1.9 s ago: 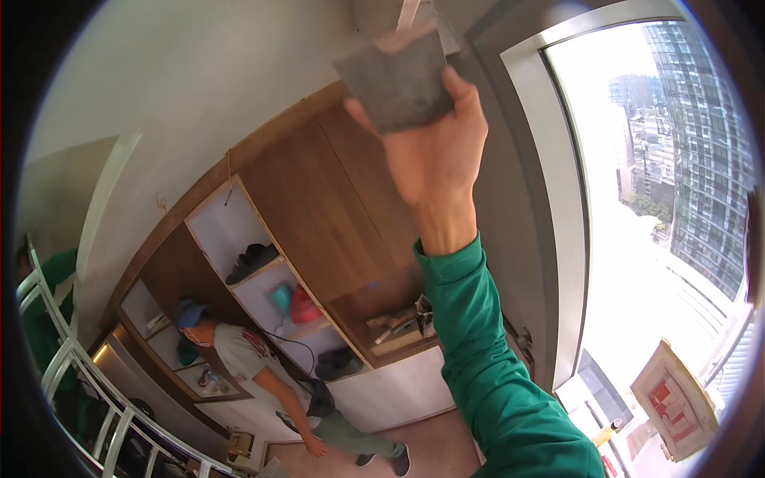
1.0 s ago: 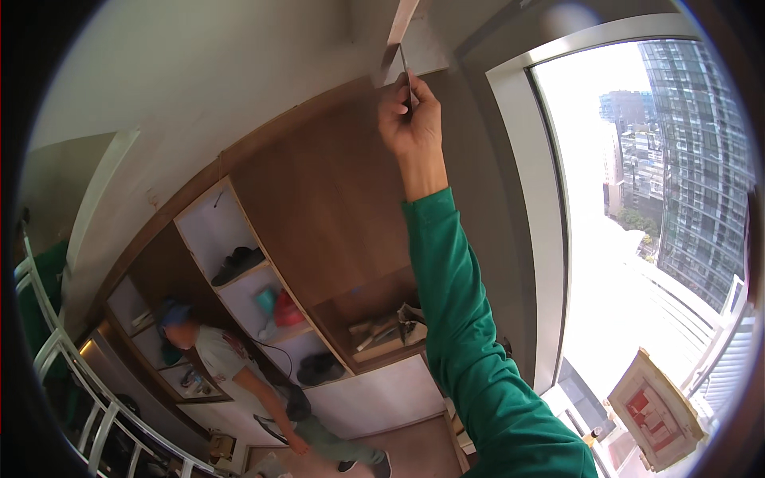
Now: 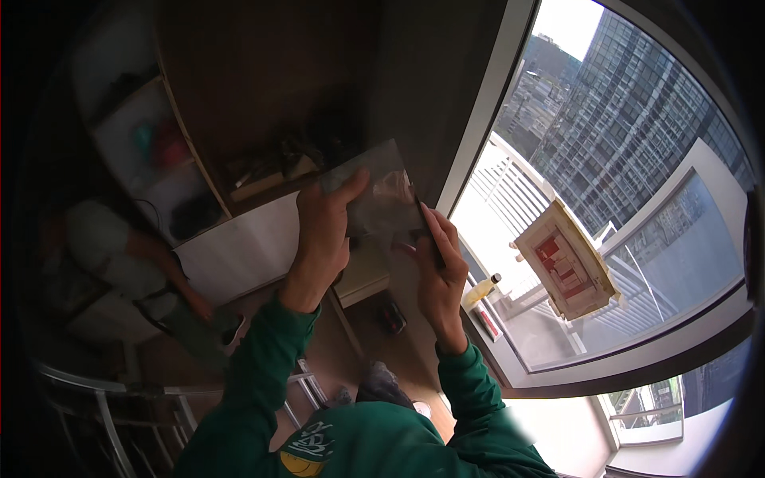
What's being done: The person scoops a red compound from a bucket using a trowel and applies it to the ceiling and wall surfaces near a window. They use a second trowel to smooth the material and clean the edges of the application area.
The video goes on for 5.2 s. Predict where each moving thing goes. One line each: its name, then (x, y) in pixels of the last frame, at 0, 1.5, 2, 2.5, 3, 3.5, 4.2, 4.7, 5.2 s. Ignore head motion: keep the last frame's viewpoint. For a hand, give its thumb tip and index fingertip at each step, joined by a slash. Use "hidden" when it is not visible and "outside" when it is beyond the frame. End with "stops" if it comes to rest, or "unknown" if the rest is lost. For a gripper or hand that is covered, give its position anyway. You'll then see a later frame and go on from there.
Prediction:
flat metal putty scraper: (427, 227) (544, 294) (523, 265) (544, 377) (706, 125) outside hidden hidden hidden
flat metal putty scraper: (373, 191) (500, 261) (504, 175) (500, 115) (496, 76) stops
left hand: (362, 170)/(365, 161) (509, 235)/(510, 238) (457, 80)/(465, 82) (490, 52)/(496, 58) (502, 55)/(511, 66) (497, 47)/(505, 59) stops
right hand: (423, 240)/(425, 207) (533, 320)/(537, 298) (529, 288)/(528, 262) (558, 411)/(566, 374) (666, 121)/(722, 120) outside unknown

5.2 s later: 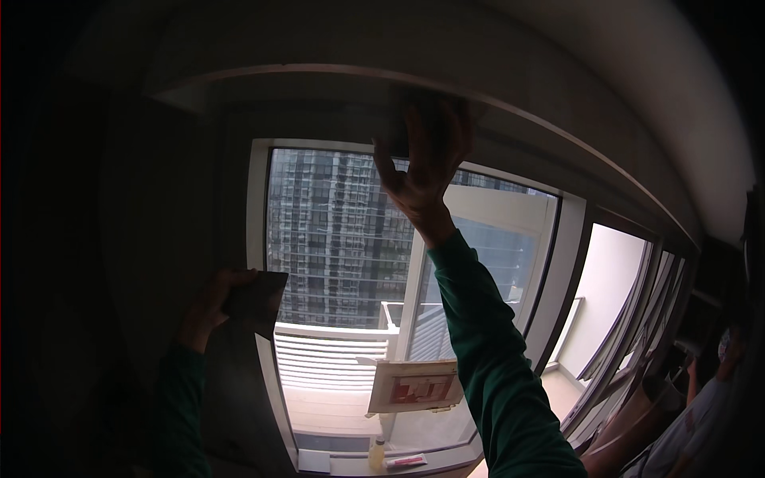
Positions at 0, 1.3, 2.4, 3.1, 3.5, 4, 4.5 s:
flat metal putty scraper: (430, 119) (403, 120) (449, 155) (252, 141) (392, 315) (407, 358) (430, 356)
flat metal putty scraper: (257, 301) (256, 300) (259, 298) (267, 297) (284, 307) (366, 346) (394, 357)
left hand: (253, 270)/(264, 280) (253, 269)/(262, 276) (255, 266)/(267, 276) (259, 267)/(270, 276) (265, 280)/(283, 279) (340, 326)/(353, 326) (388, 349)/(380, 350)
right hand: (379, 136)/(405, 102) (369, 133)/(386, 102) (487, 161)/(470, 143) (272, 129)/(275, 109) (413, 310)/(411, 286) (407, 373)/(400, 349) (432, 383)/(421, 369)

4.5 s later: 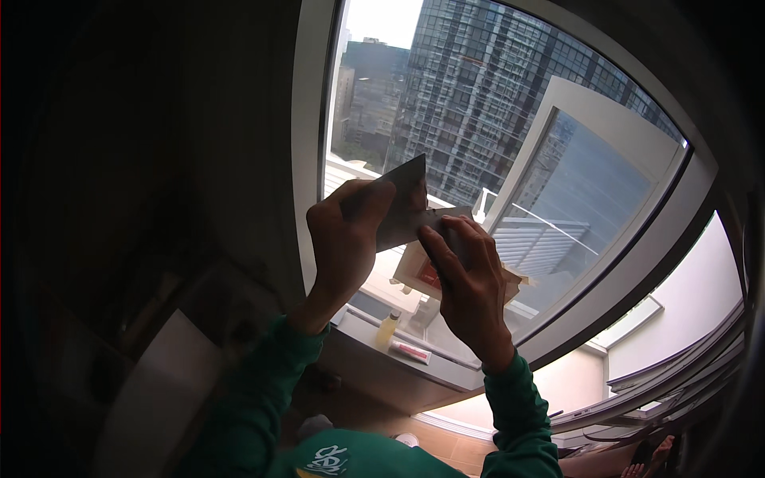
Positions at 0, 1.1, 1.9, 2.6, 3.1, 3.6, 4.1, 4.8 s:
flat metal putty scraper: (447, 227) outside outside outside outside outside outside (197, 4)
flat metal putty scraper: (394, 203) (131, 330) (133, 321) (136, 318) (141, 317) (143, 315) stops
left hand: (386, 186)/(384, 189) (112, 322)/(114, 316) (114, 315)/(118, 312) (118, 310)/(121, 305) (123, 310)/(124, 304) (124, 308)/(126, 303) (130, 310)/(132, 307) (129, 310)/(133, 309)
right hand: (439, 265)/(423, 234) outside outside outside outside outside outside (195, 1)/(197, 6)

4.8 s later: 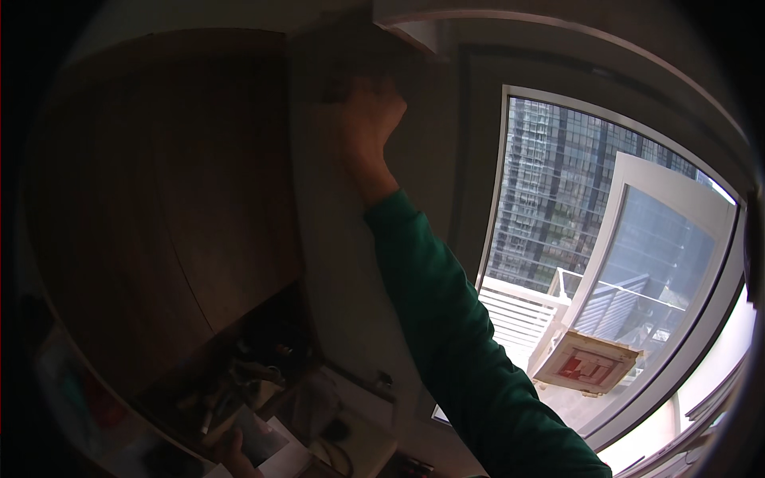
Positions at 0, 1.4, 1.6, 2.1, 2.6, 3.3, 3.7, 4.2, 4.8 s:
flat metal putty scraper: (356, 81) (399, 184) (449, 92) (460, 72) (411, 65) (400, 246) (369, 306) (412, 51) (387, 274)
flat metal putty scraper: (261, 435) (262, 370) (256, 395) (253, 427) (262, 419) (282, 372) (319, 295) (314, 347) (357, 283)
left hand: (235, 431)/(237, 428) (234, 364)/(239, 346) (228, 390)/(234, 375) (224, 418)/(226, 403) (241, 416)/(245, 404) (259, 367)/(267, 352) (283, 281)/(294, 268) (280, 329)/(291, 316) (324, 263)/(335, 251)
right hand: (357, 77)/(353, 85) (410, 204)/(410, 183) (463, 89)/(466, 81) (478, 64)/(476, 58) (433, 62)/(428, 62) (415, 260)/(411, 225) (396, 315)/(374, 294) (407, 54)/(419, 50) (404, 304)/(389, 272)

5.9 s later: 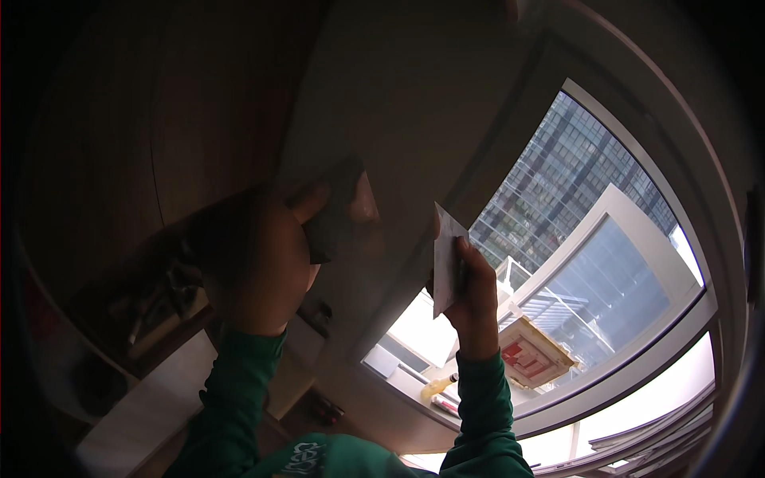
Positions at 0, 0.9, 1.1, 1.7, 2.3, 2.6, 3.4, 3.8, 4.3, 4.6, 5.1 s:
flat metal putty scraper: (447, 257) (485, 212) (534, 168) outside outside outside (450, 338) (510, 419) (552, 472) outside outside
flat metal putty scraper: (341, 213) (297, 309) (260, 326) (204, 355) (199, 368) (198, 370) (357, 402) (439, 401) (512, 434) (514, 439) (533, 453)
left hand: (321, 184)/(337, 173) (280, 303)/(281, 276) (248, 317)/(252, 302) (184, 348)/(184, 337) (176, 359)/(172, 345) (181, 359)/(176, 343) (310, 316)/(328, 316) (457, 395)/(455, 378) (514, 447)/(519, 426) (519, 446)/(522, 429) (540, 449)/(533, 447)
right hand: (457, 242)/(436, 238) (501, 218)/(486, 200) (534, 190)/(541, 170) (475, 4)/(455, 0) outside outside (454, 344)/(454, 331) (518, 423)/(516, 415) (558, 474)/(555, 468) outside outside

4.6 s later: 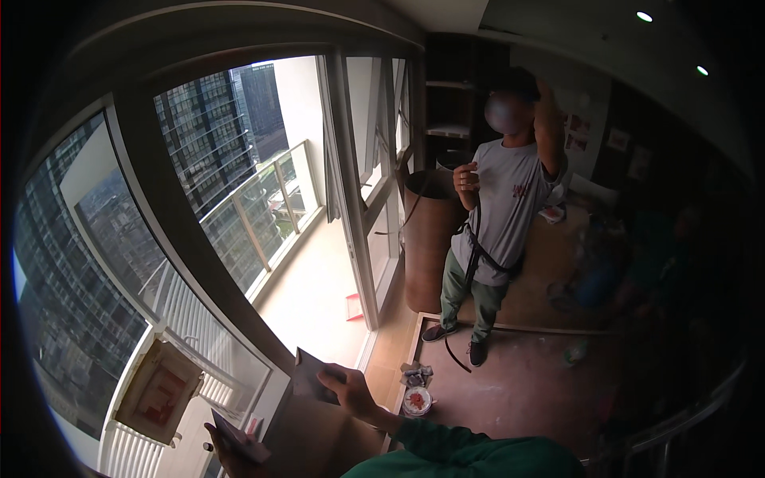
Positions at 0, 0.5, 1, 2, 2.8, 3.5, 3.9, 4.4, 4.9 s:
flat metal putty scraper: (317, 376) (340, 366) (317, 359) (333, 371) (261, 433) (181, 446) (180, 450) (124, 379) hidden
flat metal putty scraper: (239, 439) (256, 416) (265, 368) (295, 379) (249, 442) (156, 469) (154, 475) outside outside
left hand: (246, 435)/(231, 421) (247, 414)/(249, 413) (250, 363)/(259, 360) (305, 392)/(299, 379) (234, 432)/(248, 424) (134, 463)/(144, 455) (139, 471)/(145, 465) unknown
right hand: (319, 374)/(315, 369) (345, 360)/(341, 352) (326, 358)/(319, 346) (338, 362)/(337, 364) (283, 451)/(256, 444) (202, 454)/(178, 455) (206, 462)/(186, 468) (127, 340)/(111, 353) unknown

